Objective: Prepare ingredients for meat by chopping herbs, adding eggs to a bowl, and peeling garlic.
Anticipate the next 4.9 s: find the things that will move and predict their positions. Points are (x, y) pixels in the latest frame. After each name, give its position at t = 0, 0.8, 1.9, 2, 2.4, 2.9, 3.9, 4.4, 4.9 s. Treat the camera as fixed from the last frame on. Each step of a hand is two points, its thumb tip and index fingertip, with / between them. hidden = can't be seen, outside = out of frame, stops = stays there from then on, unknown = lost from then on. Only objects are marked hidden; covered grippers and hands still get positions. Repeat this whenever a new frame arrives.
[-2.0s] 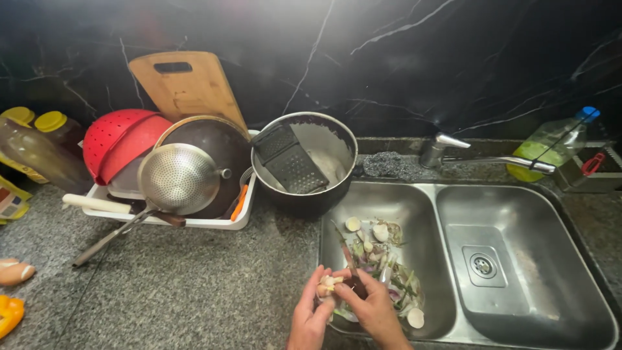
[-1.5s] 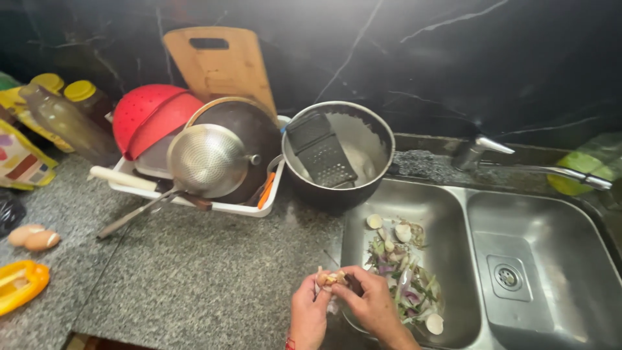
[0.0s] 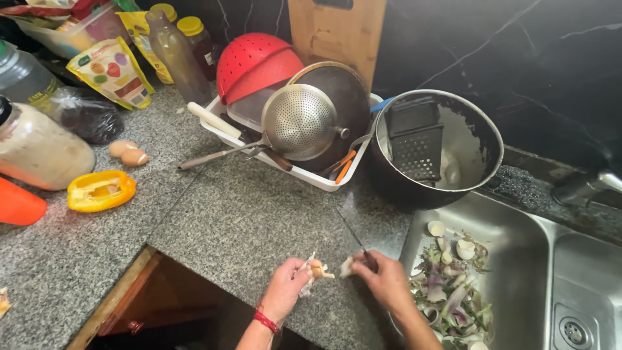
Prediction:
small kitchen knife: (360, 243) (341, 245) (600, 281) (587, 303) (480, 304) (424, 317) (492, 325) (429, 290) (370, 277)
small white garlic clove: (314, 270) (327, 274) (347, 281) (350, 282) (350, 282) hidden hidden (341, 278) (363, 298)
left hand: (309, 273)/(312, 272) (319, 271)/(322, 271) (400, 253)/(385, 221) (364, 238)/(362, 227) (341, 261)/(349, 250) (377, 261)/(384, 247) (363, 268)/(366, 246) (338, 282)/(338, 276) (366, 307)/(371, 297)
right hand: (352, 267)/(353, 261) (329, 277)/(330, 274) (543, 303)/(550, 287) (542, 316)/(546, 303) (469, 316)/(468, 301) (432, 338)/(429, 326) (489, 339)/outside (449, 319)/(442, 313) (378, 300)/(381, 311)

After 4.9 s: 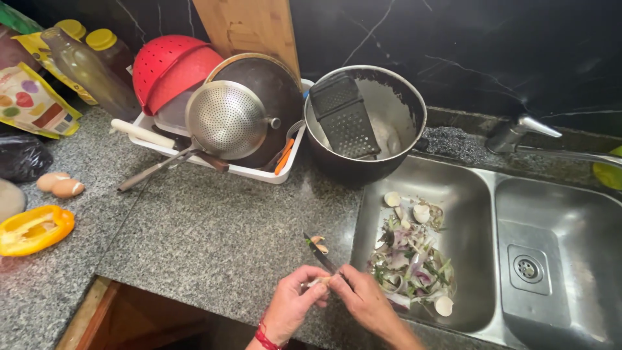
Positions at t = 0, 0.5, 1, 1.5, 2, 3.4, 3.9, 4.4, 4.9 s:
small kitchen knife: (325, 260) (326, 269) (324, 267) (311, 252) (313, 252) (314, 275) (313, 276) (327, 266) (409, 246)
small white garlic clove: (318, 282) (316, 281) (320, 285) (316, 283) (318, 282) (315, 288) (315, 290) (318, 286) (275, 279)
left hand: (323, 290)/(327, 279) (314, 290)/(321, 280) (317, 276)/(322, 277) (314, 275)/(324, 271) (314, 276)/(322, 270) (317, 293)/(321, 287) (315, 295)/(315, 289) (317, 298)/(316, 292) (273, 284)/(273, 264)
right hand: (333, 281)/(340, 290) (334, 276)/(336, 296) (333, 271)/(337, 295) (325, 269)/(323, 287) (324, 269)/(332, 284) (328, 295)/(334, 303) (329, 295)/(333, 303) (330, 283)/(327, 297) (418, 268)/(417, 247)

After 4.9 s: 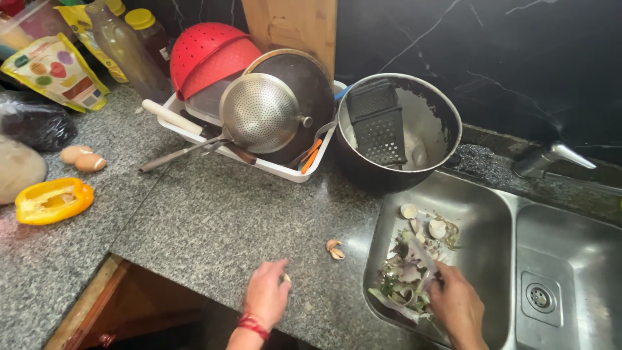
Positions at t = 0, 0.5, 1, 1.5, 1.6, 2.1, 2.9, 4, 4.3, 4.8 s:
small kitchen knife: (426, 261) (363, 267) (353, 267) (351, 263) (358, 259) (389, 280) (366, 264) (362, 275) (367, 271) (361, 267)
pale garlic clove: hidden (337, 283) (352, 291) (356, 289) (362, 290) (380, 314) (353, 285) (374, 298) (375, 295) (371, 294)
left hand: (284, 283)/(285, 263) (330, 287)/(337, 278) (351, 298)/(355, 289) (349, 296)/(356, 286) (353, 293)/(357, 279) (347, 290)/(353, 273) (351, 289)/(359, 276) (365, 298)/(368, 291) (364, 300)/(367, 293) (361, 304)/(368, 291)
right hand: (433, 284)/(434, 263) (366, 291)/(370, 294) (362, 293)/(368, 308) (363, 287)/(366, 306) (368, 285)/(366, 303) (395, 301)/(383, 307) (378, 288)/(378, 307) (378, 300)/(375, 309) (378, 296)/(378, 302) (376, 292)/(364, 303)

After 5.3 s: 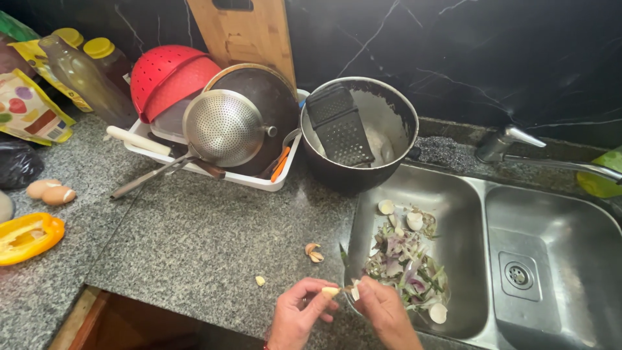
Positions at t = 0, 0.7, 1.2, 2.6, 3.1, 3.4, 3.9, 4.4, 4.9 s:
small kitchen knife: (347, 266) (421, 257) (400, 260) (350, 277) (349, 274) (398, 284) (352, 280) (348, 286) (344, 288)
pale garlic clove: (330, 291) hidden hidden (264, 295) stops
curved pinkish garlic clove: (311, 248) (311, 248) (301, 247) (351, 297) (354, 306) (334, 290) (353, 298) stops
left hand: (329, 298)/(332, 291) (279, 272)/(289, 262) (300, 248)/(300, 242) (348, 302)/(351, 297) (349, 302)/(354, 287) (328, 290)/(330, 277) (344, 309)/(348, 287) (349, 310)/(350, 295) (347, 313)/(348, 302)
right hand: (360, 289)/(360, 306) (421, 276)/(436, 284) (401, 280)/(416, 285) (360, 304)/(361, 316) (363, 295)/(365, 308) (391, 292)/(388, 289) (355, 308)/(362, 308) (358, 309)/(356, 305) (358, 310)/(356, 313)

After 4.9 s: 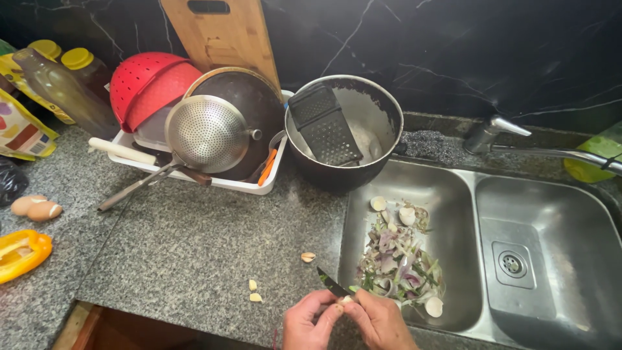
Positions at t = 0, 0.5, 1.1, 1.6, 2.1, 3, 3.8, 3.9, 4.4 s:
small kitchen knife: (335, 286) (334, 285) (338, 288) (388, 264) (343, 298) (417, 266) (346, 267) (345, 267) (356, 272)
curved pinkish garlic clove: (345, 300) (346, 297) (348, 312) (340, 304) (338, 311) (270, 289) (259, 281) stops
tan garlic clove: (308, 257) (308, 257) (308, 257) (308, 257) (308, 257) (308, 257) (347, 288) (348, 292) (352, 295)
left hand: (339, 311)/(340, 300) (342, 305)/(343, 289) (342, 323)/(345, 308) (334, 322)/(339, 306) (337, 323)/(341, 305) (262, 294)/(269, 276) (342, 297)/(343, 285) (345, 300)/(348, 285) (354, 303)/(355, 291)
right hand: (350, 308)/(349, 310) (352, 305)/(352, 311) (358, 304)/(366, 318) (386, 285)/(401, 294) (350, 315)/(355, 308) (422, 288)/(425, 267) (355, 295)/(356, 300) (355, 296)/(353, 302) (363, 294)/(358, 304)

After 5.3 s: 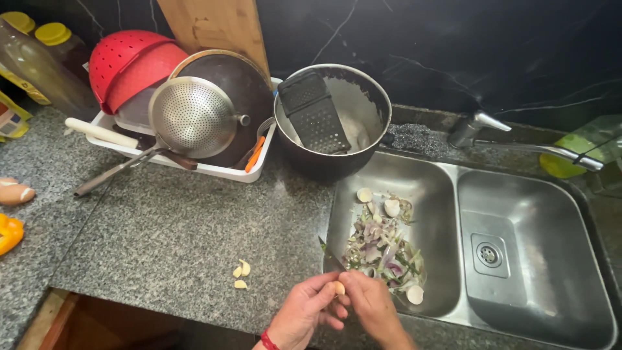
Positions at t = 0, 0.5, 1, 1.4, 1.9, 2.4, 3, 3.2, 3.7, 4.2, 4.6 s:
small kitchen knife: (333, 258) (329, 269) (338, 271) (343, 267) (387, 241) (341, 277) (340, 281) (345, 280) (334, 284) (387, 246) (377, 255)
tan garlic clove: (338, 288) (331, 293) (338, 290) (343, 289) (329, 280) (345, 295) (348, 295) (344, 298) (340, 294) (325, 287) (322, 291)
left hand: (335, 287)/(346, 277) (312, 270)/(342, 269) (325, 273)/(337, 277) (340, 283)/(352, 267) (329, 287)/(333, 269) (340, 301)/(341, 295) (342, 301)/(342, 297) (346, 308)/(345, 296) (339, 303)/(340, 295) (323, 287)/(336, 285) (304, 270)/(314, 271)
right hand: (346, 279)/(342, 298) (345, 289)/(344, 304) (351, 291)/(345, 304) (357, 286)/(350, 302) (387, 272)/(399, 252) (349, 301)/(361, 300) (353, 302)/(357, 307) (356, 300)/(349, 310) (346, 298)/(354, 303) (388, 270)/(395, 269) (380, 274)/(383, 256)

